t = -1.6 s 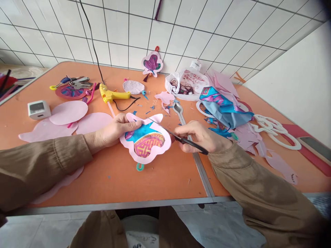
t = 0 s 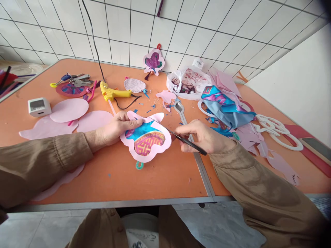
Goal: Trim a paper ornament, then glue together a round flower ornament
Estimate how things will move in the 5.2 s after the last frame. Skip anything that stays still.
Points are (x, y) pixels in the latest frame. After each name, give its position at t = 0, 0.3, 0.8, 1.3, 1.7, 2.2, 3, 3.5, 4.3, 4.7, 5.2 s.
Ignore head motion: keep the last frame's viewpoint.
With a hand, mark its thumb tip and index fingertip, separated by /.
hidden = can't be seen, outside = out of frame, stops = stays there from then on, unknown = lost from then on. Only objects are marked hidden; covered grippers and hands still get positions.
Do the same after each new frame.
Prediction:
right hand: (177, 150)/(171, 144) (177, 150)/(172, 144) (176, 151)/(174, 145) (179, 151)/(180, 147) (177, 151)/(178, 146) (177, 151)/(176, 146) (177, 151)/(175, 146) (179, 150)/(182, 148) (175, 152)/(176, 146) (174, 152)/(181, 148) (176, 153)/(175, 147)

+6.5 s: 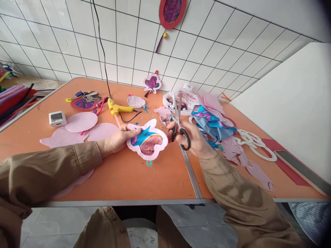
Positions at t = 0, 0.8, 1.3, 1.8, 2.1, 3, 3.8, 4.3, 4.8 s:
pink paper ornament with blue patterned fabric, green loop and tassel: (147, 141) (164, 125) (170, 120) (176, 120) (174, 111) (170, 113) (149, 67) (156, 68) (158, 77)
black-handled scissors: (178, 124) (179, 107) (181, 105) (184, 99) (186, 102) (183, 106) (173, 107) (165, 112) (163, 112)
left hand: (145, 129)/(133, 141) (133, 112)/(135, 127) (175, 115)/(168, 117) (177, 106)/(170, 111) (162, 90)/(158, 115) (166, 113)/(171, 118) (155, 89)/(151, 93) (165, 88)/(161, 97) (167, 92)/(162, 102)
right hand: (173, 139)/(170, 129) (177, 117)/(171, 110) (177, 113)/(170, 103) (180, 111)/(173, 99) (181, 108)/(174, 98) (169, 109)/(166, 106) (168, 117)/(164, 109) (160, 119)/(161, 110) (157, 118)/(161, 110)

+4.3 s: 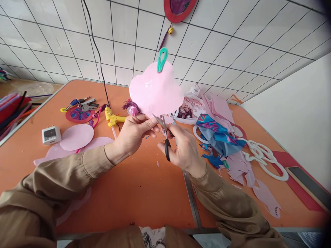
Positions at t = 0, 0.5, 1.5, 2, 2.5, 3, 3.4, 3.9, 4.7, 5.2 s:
pink paper ornament with blue patterned fabric, green loop and tassel: (156, 92) (158, 100) (157, 100) (157, 100) (156, 100) (156, 100) (156, 100) (155, 100) (154, 98) (171, 123)
black-handled scissors: (166, 132) (164, 132) (164, 132) (164, 131) (164, 130) (164, 130) (164, 130) (164, 131) (165, 131) (197, 124)
left hand: (166, 119)/(161, 123) (168, 122)/(162, 128) (166, 121)/(160, 130) (165, 120)/(159, 130) (165, 120)/(159, 130) (165, 120)/(160, 129) (165, 120)/(159, 130) (165, 120)/(160, 129) (162, 119)/(159, 125) (162, 128)/(159, 131)
right hand: (159, 141)/(161, 129) (157, 140)/(161, 129) (156, 139)/(160, 125) (158, 138)/(160, 125) (158, 138)/(160, 126) (158, 137)/(161, 125) (159, 137)/(161, 125) (157, 137)/(162, 125) (159, 140)/(163, 127) (188, 124)/(190, 108)

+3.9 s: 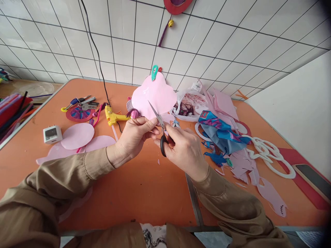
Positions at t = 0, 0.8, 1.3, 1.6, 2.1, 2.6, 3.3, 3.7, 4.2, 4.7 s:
pink paper ornament with blue patterned fabric, green loop and tassel: (154, 97) (153, 95) (171, 121) (171, 127) (170, 134) (169, 138) stops
black-handled scissors: (164, 129) (165, 130) (198, 122) (198, 117) (196, 117) (193, 119) (196, 126) (196, 125) (196, 125) (192, 122)
left hand: (164, 118)/(160, 128) (161, 117)/(158, 123) (162, 126)/(158, 130) (159, 110)/(154, 136) (171, 125)/(163, 118) (172, 127)/(159, 131) (172, 134)/(162, 137) (171, 138)/(158, 134) (173, 137)/(160, 138) (173, 129)/(159, 134)
right hand: (157, 135)/(162, 123) (159, 139)/(163, 125) (189, 122)/(190, 105) (187, 122)/(184, 114) (179, 130)/(180, 116) (174, 130)/(176, 117) (175, 134)/(176, 122) (177, 133)/(177, 121) (177, 132)/(177, 119) (176, 132)/(174, 120)

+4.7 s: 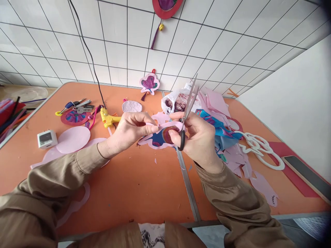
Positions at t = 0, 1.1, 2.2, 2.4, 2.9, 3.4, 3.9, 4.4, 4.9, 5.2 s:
pink paper ornament with blue patterned fabric, green loop and tassel: (162, 136) (161, 136) (151, 191) (148, 195) (142, 191) (142, 194) (137, 194) stops
black-handled scissors: (184, 120) (195, 106) (164, 152) (156, 163) (159, 166) (156, 168) (156, 171) (155, 177) stops
left hand: (165, 127)/(154, 132) (157, 120)/(148, 126) (152, 185)/(145, 179) (151, 178)/(143, 177) (146, 173)/(143, 174) (147, 174)/(142, 179) (144, 172)/(139, 176) (142, 171)/(141, 173) stops
right hand: (170, 130)/(167, 119) (190, 108)/(180, 106) (153, 173)/(157, 157) (146, 187)/(150, 165) (155, 183)/(150, 168) (149, 186)/(150, 171) (157, 189)/(153, 178) (159, 198)/(158, 187) (159, 198)/(159, 186) (158, 198)/(162, 186)

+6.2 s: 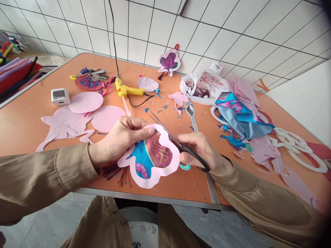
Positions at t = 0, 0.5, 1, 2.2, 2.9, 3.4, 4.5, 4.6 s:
pink paper ornament with blue patterned fabric, green loop and tassel: (151, 156) (149, 155) (146, 154) (140, 158) (137, 157) (142, 151) (149, 132) (152, 133)
black-handled scissors: (175, 142) (175, 142) (176, 144) (178, 150) (178, 151) (183, 128) (190, 130) (190, 130)
left hand: (159, 129)/(157, 137) (158, 130)/(155, 135) (159, 132)/(156, 135) (156, 139)/(153, 139) (153, 141)/(147, 138) (152, 129)/(145, 129) (146, 112)/(138, 118) (148, 114)/(139, 119)
right hand: (178, 159)/(181, 157) (177, 159)/(177, 157) (179, 163)/(167, 155) (176, 167)/(174, 159) (177, 169)/(175, 160) (172, 136)/(177, 126) (184, 123)/(186, 128) (186, 128)/(176, 138)

